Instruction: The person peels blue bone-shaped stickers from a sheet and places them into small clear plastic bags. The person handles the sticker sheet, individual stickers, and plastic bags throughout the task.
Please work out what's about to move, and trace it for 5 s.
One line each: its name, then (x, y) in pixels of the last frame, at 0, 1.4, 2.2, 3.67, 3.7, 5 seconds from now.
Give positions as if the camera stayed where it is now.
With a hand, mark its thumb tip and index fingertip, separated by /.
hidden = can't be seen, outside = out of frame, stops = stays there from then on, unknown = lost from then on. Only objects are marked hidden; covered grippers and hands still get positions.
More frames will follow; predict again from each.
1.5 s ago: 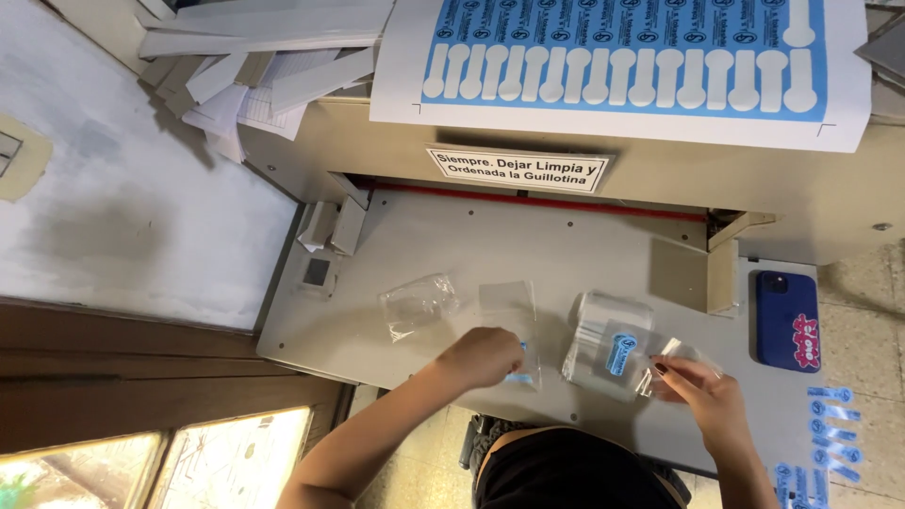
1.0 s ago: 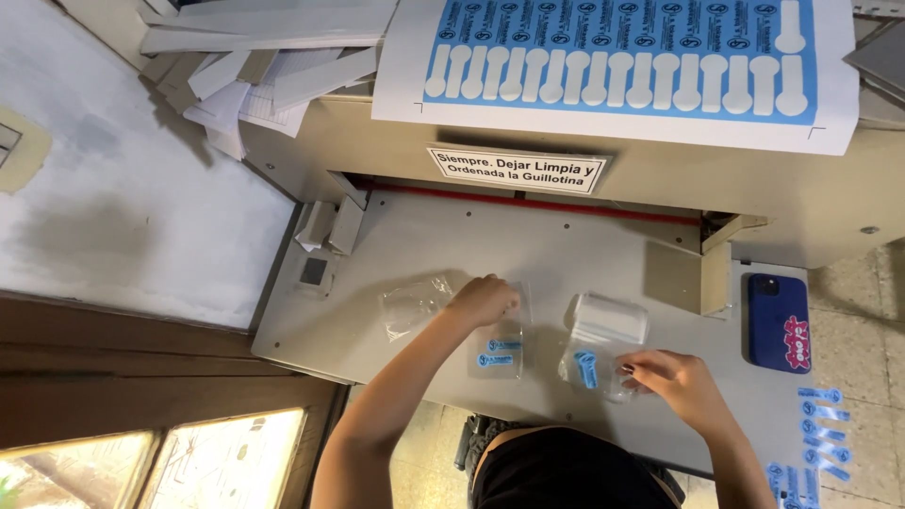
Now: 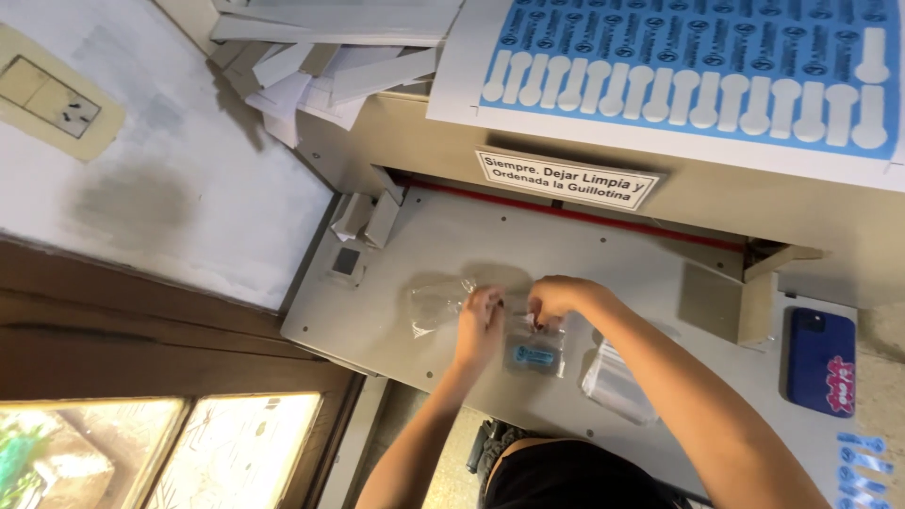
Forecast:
small clear plastic bag: hidden (636, 348) (627, 361) (747, 431) stops
blue bone-shaped sticker: hidden outside outside (738, 465) stops
left hand: (500, 307)/(503, 291) (643, 421)/(653, 366) (617, 396)/(647, 387) (721, 461)/(715, 461) (721, 460)/(713, 460) (721, 461)/(703, 467)
right hand: (538, 332)/(539, 324) (671, 380)/(680, 349) outside (772, 483)/(765, 482) stops

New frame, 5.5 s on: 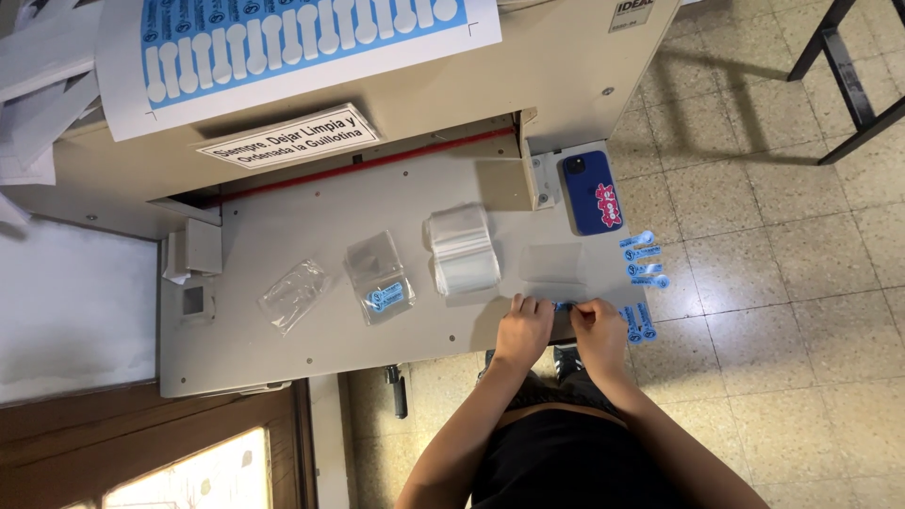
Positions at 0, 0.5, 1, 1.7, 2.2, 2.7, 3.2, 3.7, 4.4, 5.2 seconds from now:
small clear plastic bag: (554, 277) (554, 277) (553, 277) (546, 304) (367, 270) stops
small clear plastic bag: hidden hidden hidden hidden hidden (465, 258) (464, 257) (548, 299) (568, 287) (557, 280)
blue bone-shaped sticker: (563, 305) (563, 305) (561, 304) hidden hidden (360, 289) stops
blue bone-shaped sticker: (646, 321) (646, 321) (646, 321) (641, 320) (644, 315) (685, 312) (714, 340) (670, 304) (573, 308) (570, 337)
left hand: (547, 307)/(539, 323) (546, 307)/(538, 323) (547, 308)/(538, 317) (551, 344)/(556, 338) (369, 309)/(384, 289) (475, 290)/(470, 258) (454, 287)/(472, 265) (585, 329)/(579, 297) (557, 270)/(561, 253) (578, 303)/(575, 256)
right hand: (576, 307)/(577, 310) (576, 307)/(576, 311) (575, 307)/(576, 311) (639, 321)/(650, 331) (661, 329)/(656, 337) (687, 330)/(679, 339) (711, 359)/(703, 367) (658, 348)/(649, 314) (594, 343)/(580, 304) (588, 362)/(578, 328)

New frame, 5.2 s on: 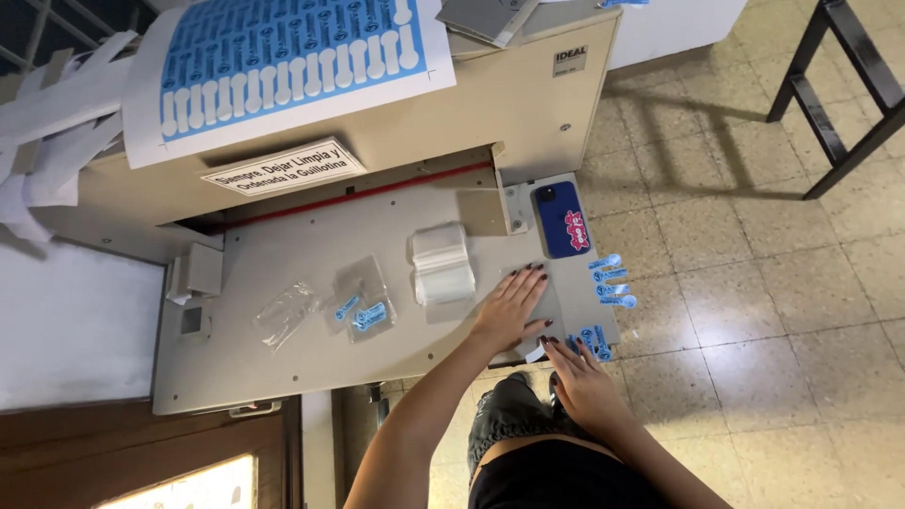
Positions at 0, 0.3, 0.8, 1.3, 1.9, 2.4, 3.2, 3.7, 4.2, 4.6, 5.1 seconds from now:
blue bone-shaped sticker: (537, 352) (572, 326) (546, 336) (547, 334) (541, 327) (537, 326) stops
left hand: (548, 322)/(545, 277) (546, 307)/(535, 262) (537, 338)/(541, 344) (529, 338)/(532, 335) (527, 328)/(527, 322) (522, 328)/(523, 323) (520, 326)/(515, 308) stops
right hand: (555, 377)/(545, 343) (564, 364)/(561, 332) (538, 390)/(545, 336) (536, 390)/(533, 339) (551, 328)/(554, 326) (551, 328)/(553, 326) stops

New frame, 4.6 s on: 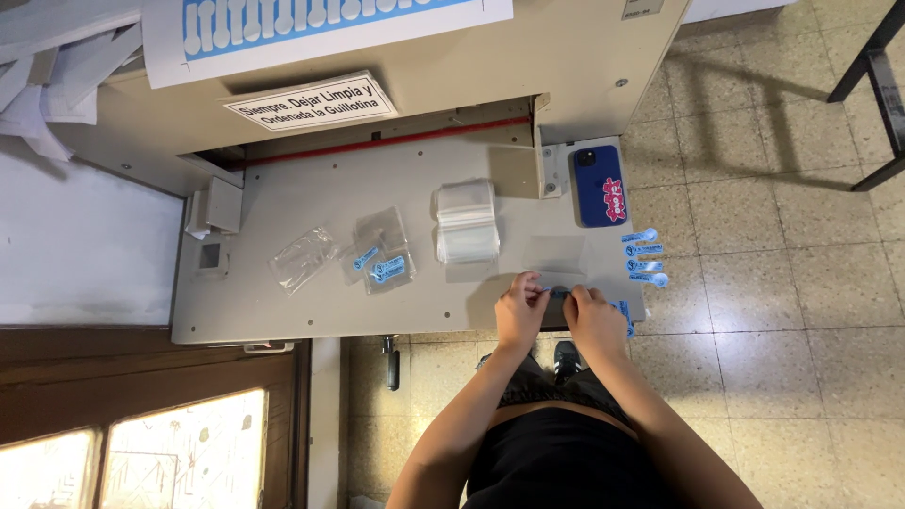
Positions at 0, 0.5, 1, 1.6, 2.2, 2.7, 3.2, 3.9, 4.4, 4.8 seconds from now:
small clear plastic bag: (556, 269) (555, 269) (557, 268) (556, 272) (417, 269) (376, 251) stops
small clear plastic bag: hidden hidden hidden hidden hidden hidden (459, 258) (529, 279) stops
blue bone-shaped sticker: (557, 291) (557, 290) (558, 291) (557, 294) (460, 280) (389, 269) stops
blue bone-shaped sticker: hidden hidden hidden hidden (631, 316) (550, 270) (481, 305) (552, 328) (602, 298) (602, 302)
left hand: (547, 292)/(538, 278) (548, 293)/(539, 279) (549, 294)/(541, 283) (536, 298)/(536, 281) (427, 274)/(433, 271) (373, 286)/(367, 252) (464, 289)/(466, 255) (524, 306)/(533, 272) stops
right hand: (570, 298)/(575, 304) (571, 298)/(575, 304) (572, 297)/(575, 300) (619, 291)/(626, 301) (642, 331)/(636, 340) (530, 314)/(533, 283) (484, 325)/(482, 291) (546, 354)/(547, 318) (591, 324)/(594, 313) (589, 330)/(592, 321)

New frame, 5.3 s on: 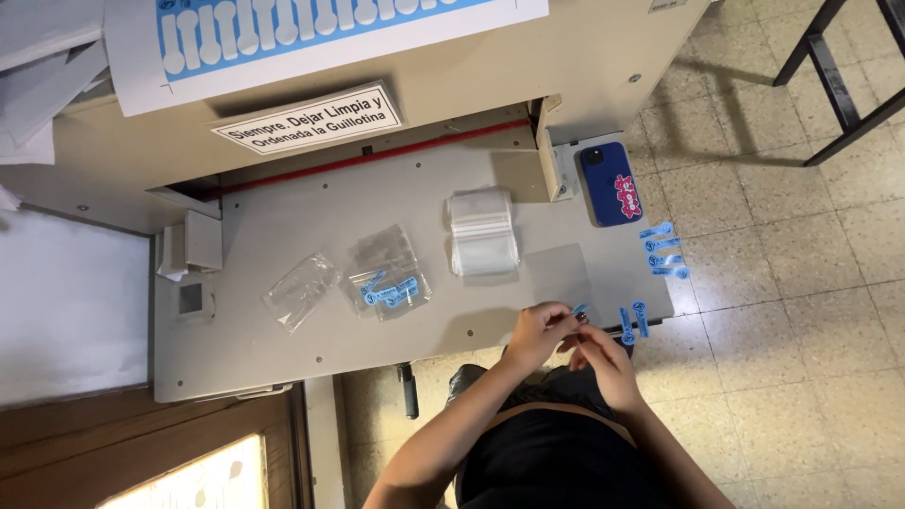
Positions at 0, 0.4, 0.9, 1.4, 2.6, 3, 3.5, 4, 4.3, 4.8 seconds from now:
small clear plastic bag: (557, 280) (557, 280) (557, 280) (557, 280) (559, 281) (560, 280) (558, 279) (559, 278) (563, 280) (569, 294)
left hand: (580, 318)/(577, 322) (573, 329)/(569, 337) (559, 312)/(561, 309) (554, 315)/(554, 303) (558, 314)/(551, 300) (559, 313)/(554, 297) (560, 312)/(554, 293) (563, 322)/(554, 281) (561, 317)/(537, 278) (573, 340)/(582, 330)
right hand: (584, 340)/(574, 327) (585, 314)/(586, 313) (591, 310)/(587, 309) (588, 311)/(587, 311) (585, 310)/(587, 309) (586, 311)/(589, 311) (584, 309)/(588, 311) (582, 316)/(591, 311) (588, 308)/(600, 306) (656, 320)/(662, 337)

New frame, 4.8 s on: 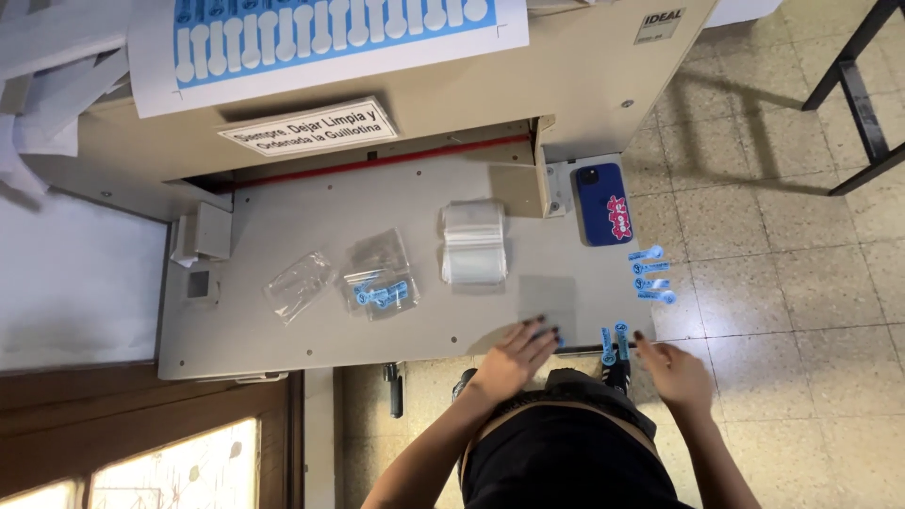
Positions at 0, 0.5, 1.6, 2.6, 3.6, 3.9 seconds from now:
small clear plastic bag: (547, 308) (373, 267) stops
small clear plastic bag: hidden hidden (473, 247) (538, 275) (547, 284) (547, 284)
blue bone-shaped sticker: (554, 339) hidden (370, 286) stops
blue bone-shaped sticker: (622, 341) (637, 331) (631, 378) (573, 319) (541, 315) (541, 313)
left hand: (547, 354)/(557, 345) (363, 277)/(367, 270) (457, 286)/(475, 264) (543, 312)/(559, 280) (523, 309)/(522, 309) (523, 309)/(523, 309)
right hand: (633, 341)/(640, 359) (650, 350)/(639, 354) (636, 397)/(626, 395) (593, 327)/(587, 328) (555, 311)/(559, 316) (556, 309)/(560, 313)

